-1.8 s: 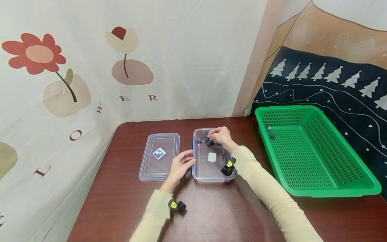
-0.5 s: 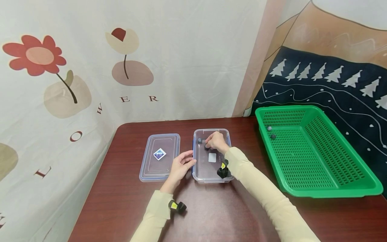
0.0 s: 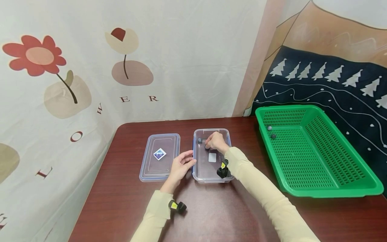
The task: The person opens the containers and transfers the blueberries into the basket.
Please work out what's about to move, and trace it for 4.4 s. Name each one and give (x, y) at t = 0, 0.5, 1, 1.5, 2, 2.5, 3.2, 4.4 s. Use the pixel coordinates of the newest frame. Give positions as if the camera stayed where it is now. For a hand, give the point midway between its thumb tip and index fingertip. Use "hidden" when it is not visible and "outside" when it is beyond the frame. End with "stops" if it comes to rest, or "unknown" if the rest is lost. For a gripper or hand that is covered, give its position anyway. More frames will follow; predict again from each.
blueberry: (207, 148) (206, 140) (210, 130) (226, 120) (250, 116) (274, 116) hidden (272, 141)
right hand: (201, 147) (199, 140) (205, 129) (221, 119) (245, 114) (267, 113) unknown

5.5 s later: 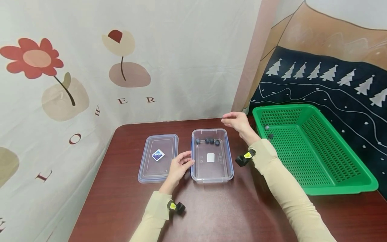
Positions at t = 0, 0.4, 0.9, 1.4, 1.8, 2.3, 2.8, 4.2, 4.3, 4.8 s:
blueberry: (198, 141) (198, 141) (198, 141) (198, 141) (198, 142) (197, 145) (198, 145) (219, 123) (223, 120) (244, 114)
right hand: (218, 119) (203, 127) (195, 135) (194, 138) (193, 141) (191, 143) (192, 144) (214, 121) (218, 119) (240, 113)

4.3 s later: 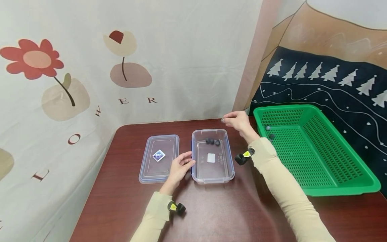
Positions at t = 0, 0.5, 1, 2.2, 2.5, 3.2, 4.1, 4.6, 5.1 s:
blueberry: (223, 120) (245, 115) (273, 116) (290, 126) (281, 137) stops
right hand: (219, 119) (241, 113) (267, 114) (286, 124) (283, 121) (258, 110) (217, 122) (207, 132) (204, 135)

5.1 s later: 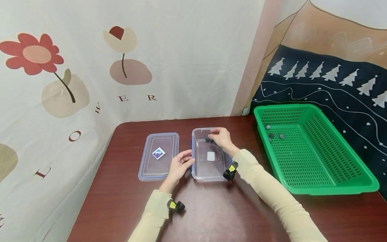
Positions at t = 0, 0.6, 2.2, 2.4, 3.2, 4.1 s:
blueberry: hidden hidden (212, 145) (212, 144) (211, 141) (231, 125)
right hand: (204, 134) (206, 135) (206, 142) unknown

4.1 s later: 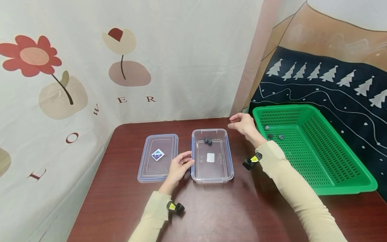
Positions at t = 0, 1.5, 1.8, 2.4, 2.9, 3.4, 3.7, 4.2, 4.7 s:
blueberry: (230, 126) (283, 130) (272, 139) stops
right hand: (225, 123) (278, 126) (273, 121) (243, 116) (218, 125) (207, 136) (205, 138) (205, 139) (205, 142)

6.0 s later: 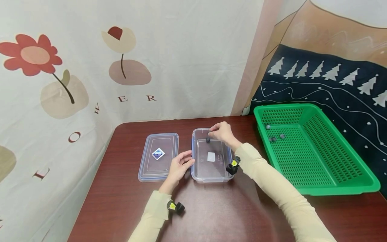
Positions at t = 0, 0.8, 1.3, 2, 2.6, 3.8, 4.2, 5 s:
blueberry: (210, 134) (237, 120) (266, 120) (285, 129) (324, 168) stops
right hand: (204, 133) (233, 119) (261, 118) (280, 127) (281, 128) (222, 119) (210, 126) (203, 138)

